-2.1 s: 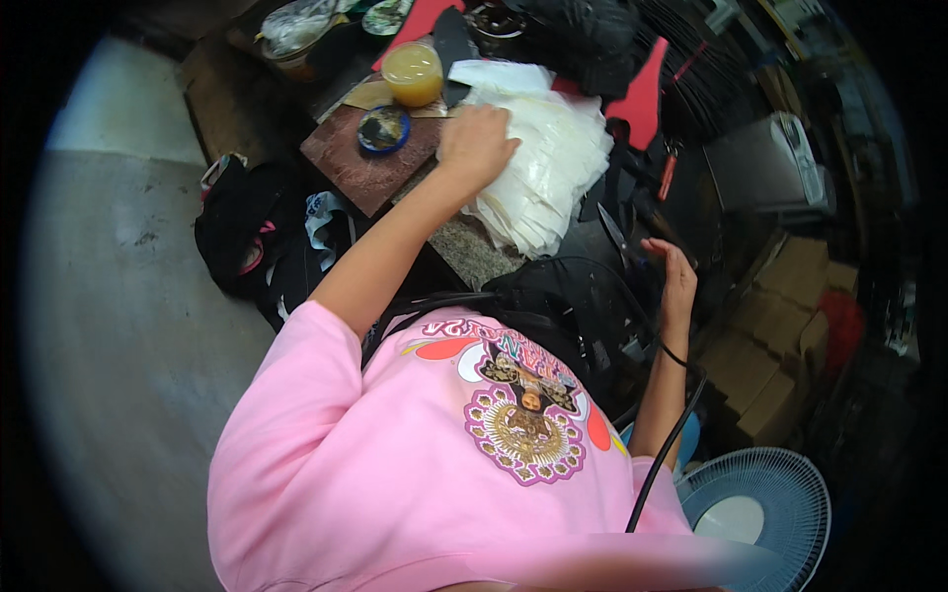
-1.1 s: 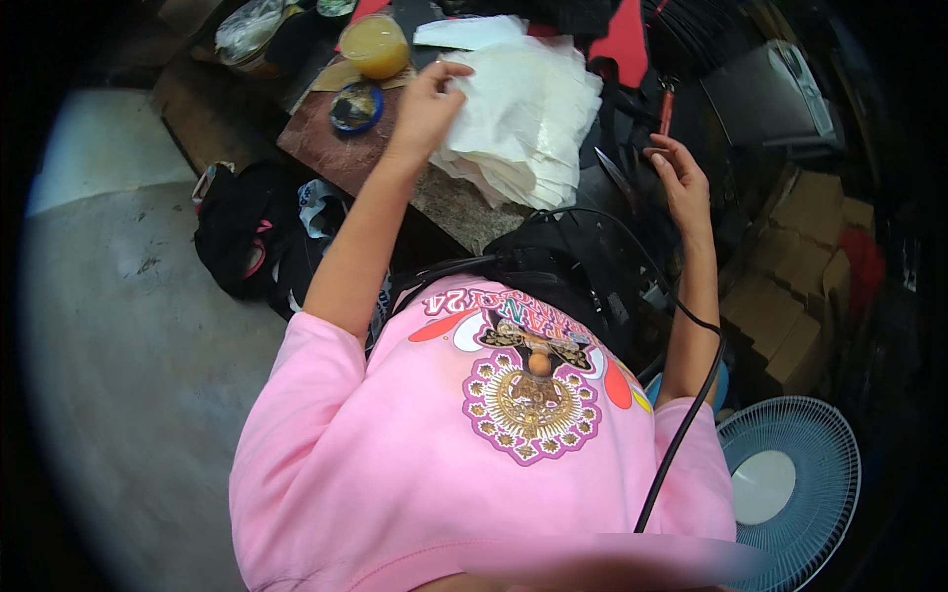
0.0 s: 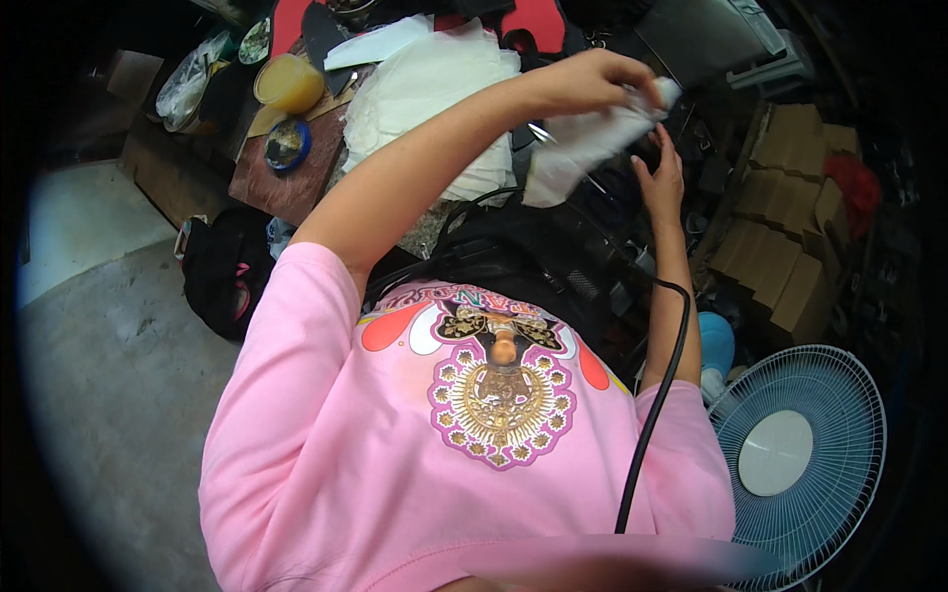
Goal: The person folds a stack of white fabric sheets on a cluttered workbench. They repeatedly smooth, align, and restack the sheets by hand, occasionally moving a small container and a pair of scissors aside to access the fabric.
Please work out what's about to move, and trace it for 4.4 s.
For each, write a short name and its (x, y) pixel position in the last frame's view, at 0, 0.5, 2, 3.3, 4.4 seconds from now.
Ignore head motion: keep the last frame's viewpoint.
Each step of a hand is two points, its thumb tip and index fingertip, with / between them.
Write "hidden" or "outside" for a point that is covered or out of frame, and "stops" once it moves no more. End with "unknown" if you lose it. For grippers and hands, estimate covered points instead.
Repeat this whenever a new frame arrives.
white fabric sheet: (590, 141) (619, 152) (555, 89) (315, 176) (315, 176)
small round blue container: (287, 144) (287, 144) (287, 144) hidden (272, 130)
large metal scissors: (604, 192) hidden (651, 98) (643, 108) (643, 108)
left hand: (617, 104)/(656, 110) (656, 134)/(694, 147) (566, 48)/(609, 36) (308, 128)/(291, 103) (290, 130)/(244, 122)
right hand: (634, 159)/(656, 126) (650, 140)/(663, 132) (646, 117)/(672, 99) (482, 169)/(442, 127) (436, 73)/(391, 58)

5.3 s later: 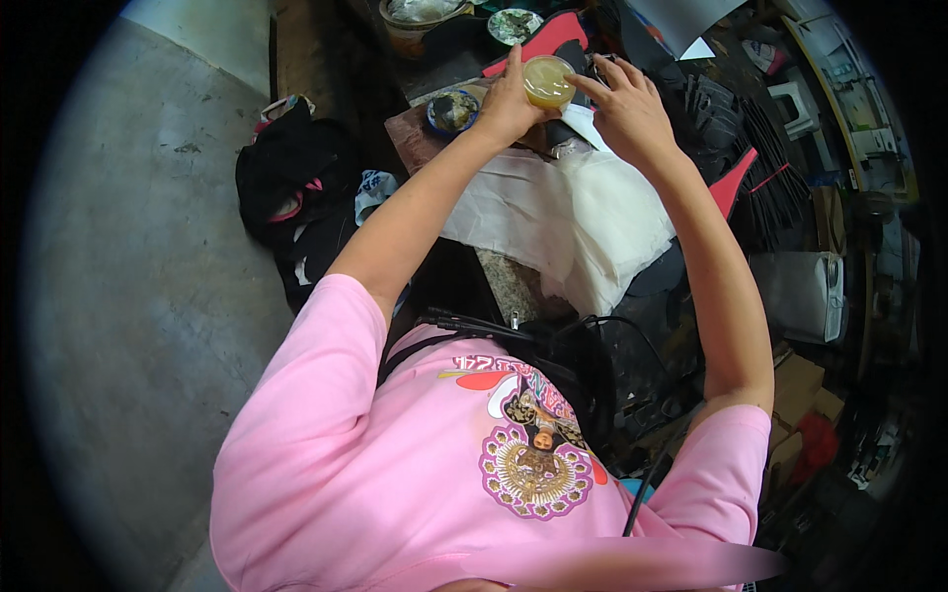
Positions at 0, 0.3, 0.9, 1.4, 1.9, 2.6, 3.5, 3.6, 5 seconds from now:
white fabric sheet: (619, 215) (619, 215) (619, 215) (619, 215) (619, 215) (619, 215) (619, 215) (619, 215) (556, 176)
left hand: (560, 116)/(512, 42) (557, 117)/(510, 44) (455, 124)/(446, 86) (586, 261)/(613, 241) (574, 239)/(583, 238) (615, 205)/(635, 194) (580, 207)/(570, 190) (582, 211)/(570, 194) (523, 144)/(533, 126)
right hand: (602, 107)/(570, 72) (581, 97)/(554, 80) (675, 134)/(646, 94) (662, 262)/(671, 222) (666, 263)/(670, 230) (630, 271)/(617, 240) (606, 298)/(592, 267) (606, 300)/(591, 270) (633, 288)/(624, 266)

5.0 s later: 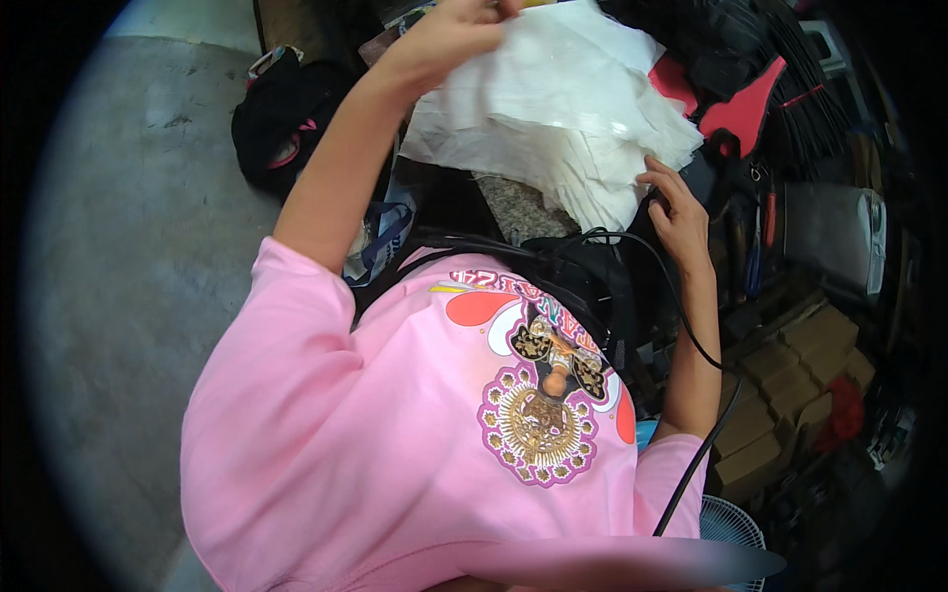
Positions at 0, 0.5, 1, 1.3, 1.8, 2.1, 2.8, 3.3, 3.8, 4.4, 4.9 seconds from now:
white fabric sheet: (548, 71) (460, 84) stops
left hand: (507, 43)/(517, 23) (554, 95)/(573, 80) (615, 130)/(648, 130) (624, 127)/(673, 122) (621, 140)/(672, 116) (622, 141)/(670, 111) (627, 147)/(671, 106) (632, 146)/(667, 114) (650, 136)/(667, 105) (653, 116)/(658, 100) (604, 82)/(609, 71)
right hand: (656, 204)/(645, 179) (657, 200)/(644, 177) (687, 181)/(695, 144) (671, 179)/(669, 145) (677, 156)/(685, 125) (670, 136)/(673, 125) (690, 145)/(689, 129) outside (660, 18)/outside (637, 211)/(627, 169) (639, 223)/(616, 191)

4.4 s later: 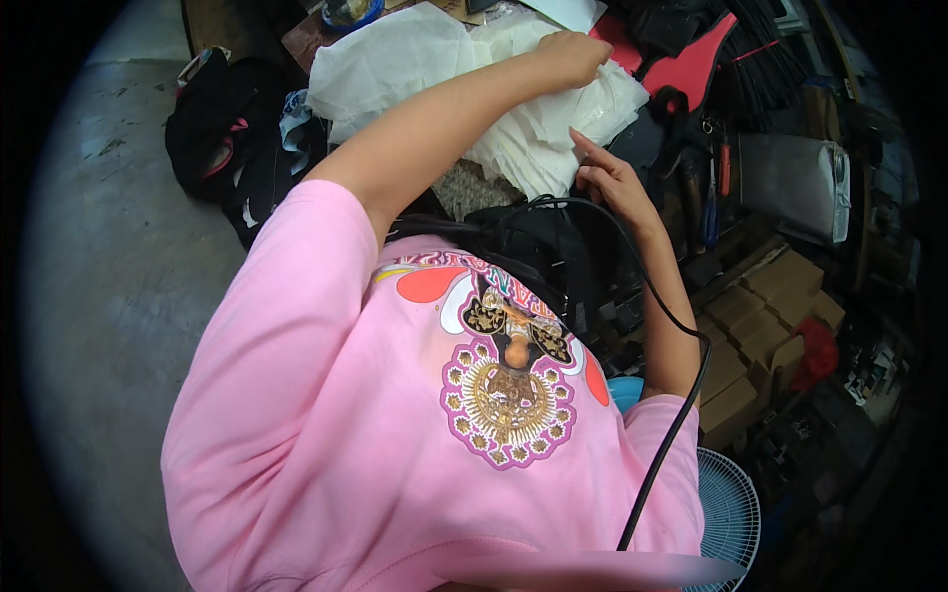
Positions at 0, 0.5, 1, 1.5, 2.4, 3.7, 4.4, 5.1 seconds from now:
white fabric sheet: (560, 107) (560, 107) (561, 90) (480, 27) (403, 50) (387, 52) stops
left hand: (595, 74)/(599, 58) (540, 44)/(545, 32) (525, 58)/(519, 50) outside (389, 51)/(393, 35) (581, 89)/(568, 85) (536, 140)/(578, 79) (548, 146)/(575, 81)
right hand: (583, 171)/(570, 129) (586, 182)/(559, 153) (603, 173)/(596, 126) (611, 174)/(623, 107) (611, 173)/(623, 108) (600, 127)/(607, 77) (618, 125)/(629, 78) outside

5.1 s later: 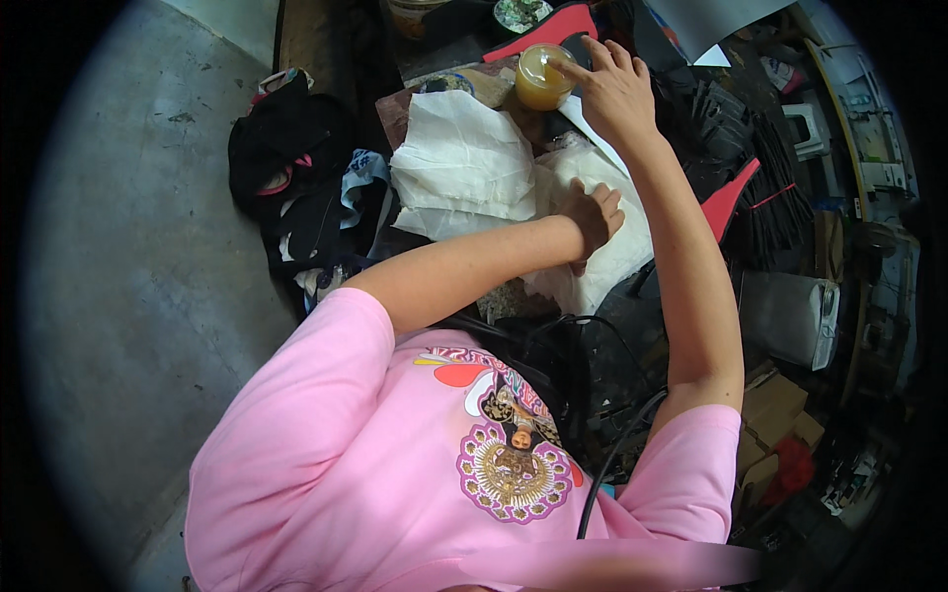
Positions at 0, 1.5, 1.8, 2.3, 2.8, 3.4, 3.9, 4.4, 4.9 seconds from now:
left hand: (576, 270)/(612, 214) (616, 229)/(638, 207) (618, 229)/(638, 207) (628, 223)/(645, 203) (576, 192)/(576, 189) (583, 228)/(593, 195) (576, 229)/(595, 194) (576, 228)/(597, 191) (578, 213)/(588, 188)
right hand: (594, 81)/(555, 60) (640, 260)/(636, 237) (641, 263)/(637, 239) (614, 294)/(611, 263) (599, 313)/(584, 284) (603, 312)/(587, 274) (621, 299)/(618, 251) (637, 276)/(643, 240) (662, 279)/(682, 239)

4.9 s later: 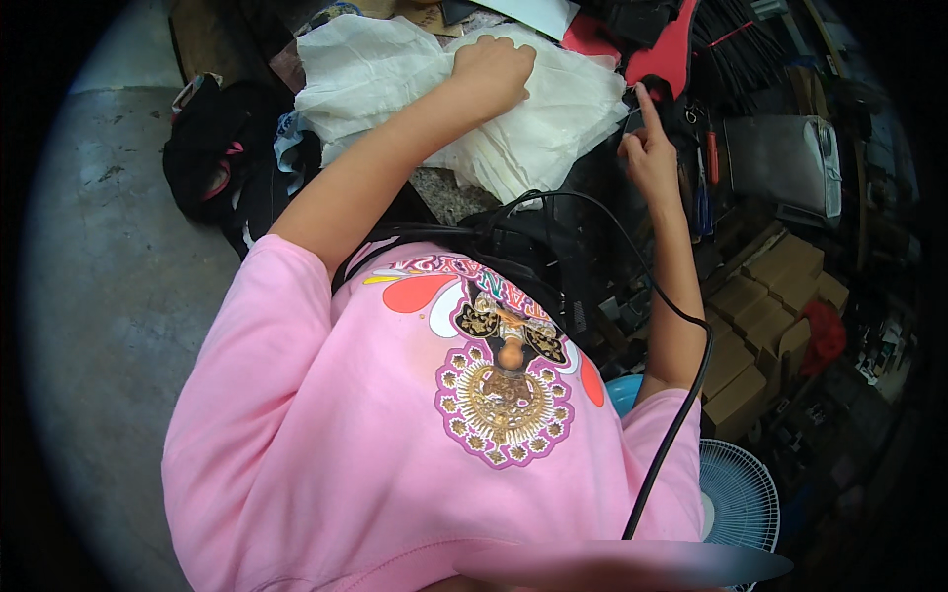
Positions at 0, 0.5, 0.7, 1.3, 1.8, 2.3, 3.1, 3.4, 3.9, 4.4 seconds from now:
white fabric sheet: (548, 104) (548, 104) (548, 104) (548, 104) (548, 104) (548, 104) (455, 45) (359, 67) (379, 64) (367, 71)
left hand: (516, 91)/(518, 63) (518, 80)/(518, 68) (515, 83)/(517, 70) (516, 83)/(516, 71) (515, 75)/(518, 64) (520, 77)/(514, 65) (442, 6)/outside (314, 34)/(320, 9) (368, 53)/(374, 40) (336, 0)/(315, 12)
right hand: (632, 137)/(641, 91) (629, 37)/outside outside outside (591, 161)/(575, 130) (587, 182)/(563, 154) (595, 173)/(580, 134) (596, 171)/(580, 132) (597, 175)/(580, 136) (601, 179)/(583, 134)

